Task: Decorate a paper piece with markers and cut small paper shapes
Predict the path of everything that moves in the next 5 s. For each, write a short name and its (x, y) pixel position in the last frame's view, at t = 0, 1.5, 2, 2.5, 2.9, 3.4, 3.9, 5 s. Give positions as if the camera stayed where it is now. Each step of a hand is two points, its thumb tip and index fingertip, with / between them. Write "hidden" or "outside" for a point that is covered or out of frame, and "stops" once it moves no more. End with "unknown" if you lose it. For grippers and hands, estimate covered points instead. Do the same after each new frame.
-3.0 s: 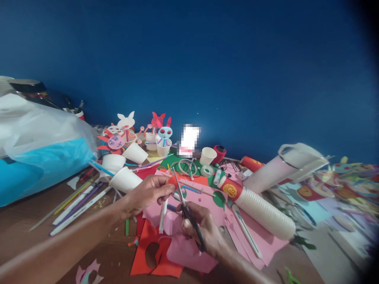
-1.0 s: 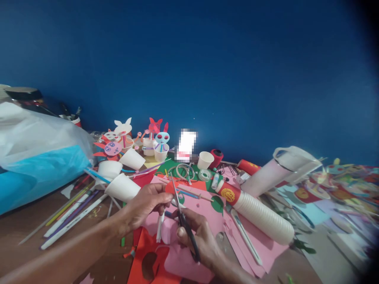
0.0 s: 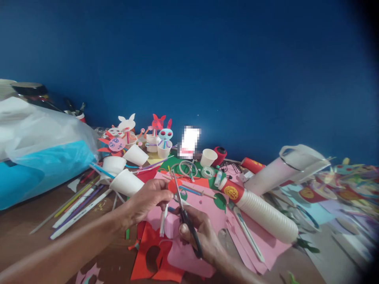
left hand: (174, 197)/(174, 197) (169, 196)/(169, 197) (175, 193)/(173, 197) (175, 191)/(174, 194) (174, 189)/(174, 192) (172, 191)/(171, 195) stops

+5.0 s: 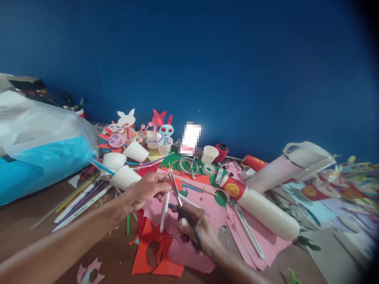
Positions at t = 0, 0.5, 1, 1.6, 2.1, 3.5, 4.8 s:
black-handled scissors: (182, 209) (183, 208) (183, 208) (183, 208) (191, 196) (204, 179) (214, 193)
small round red paper piece: (176, 184) (178, 183) (177, 183) (177, 184) (163, 162) (168, 167) (169, 169)
left hand: (172, 187)/(170, 190) (175, 187)/(173, 189) (174, 187)/(172, 190) (175, 187)/(172, 189) (163, 169)/(159, 173) (167, 173)/(162, 175) (167, 175)/(162, 178)
right hand: (180, 220)/(173, 213) (181, 219)/(175, 211) (180, 220)/(174, 213) (181, 219)/(174, 212) (193, 198)/(183, 197) (200, 183)/(199, 179) (221, 197)/(218, 194)

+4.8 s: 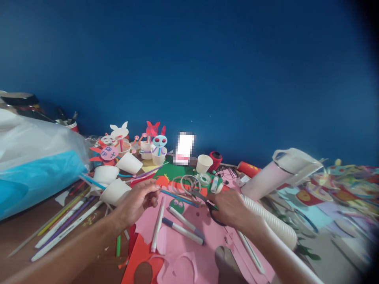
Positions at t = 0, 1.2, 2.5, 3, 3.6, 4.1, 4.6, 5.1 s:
black-handled scissors: (208, 204) (210, 207) (198, 221) (199, 221) (200, 219) (200, 176) (196, 160) (196, 160)
right hand: (216, 208)/(213, 205) (219, 212)/(212, 206) (204, 231)/(198, 213) (199, 233)/(198, 213) (201, 232)/(199, 212) (197, 183)/(199, 173) (194, 165)/(197, 157) (193, 166)/(197, 158)

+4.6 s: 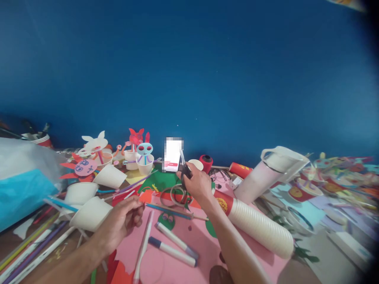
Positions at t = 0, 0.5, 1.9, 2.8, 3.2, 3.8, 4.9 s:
black-handled scissors: (184, 167) (184, 167) (166, 187) stops
right hand: (181, 173)/(185, 164) (181, 174)/(185, 165) (166, 194)/(168, 185) stops

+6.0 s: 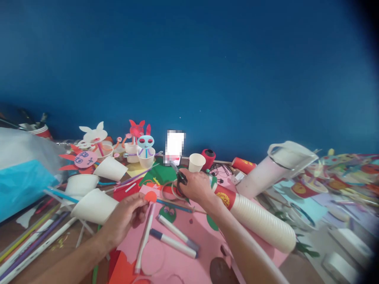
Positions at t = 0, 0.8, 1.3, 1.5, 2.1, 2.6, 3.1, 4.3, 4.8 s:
black-handled scissors: (179, 175) (184, 210) (185, 213) (186, 214) (185, 209) (172, 225) (173, 225) (171, 234) (170, 232)
small round red paper piece: (150, 196) (156, 206) (155, 208) (155, 208) (155, 202) (154, 197) (152, 196) (146, 189) (153, 196)
left hand: (149, 201)/(143, 206) (152, 209)/(149, 216) (152, 210)/(151, 216) (152, 210)/(149, 217) (151, 204)/(148, 214) (151, 203)/(148, 210) (150, 202)/(147, 208) (144, 195)/(143, 199) (151, 203)/(148, 211)
right hand: (180, 182)/(183, 176) (189, 218)/(184, 203) (193, 222)/(184, 205) (195, 225)/(188, 211) (191, 221)/(185, 205) (174, 243)/(169, 236) (177, 242)/(171, 233) (173, 260)/(165, 239) (169, 253)/(166, 237)

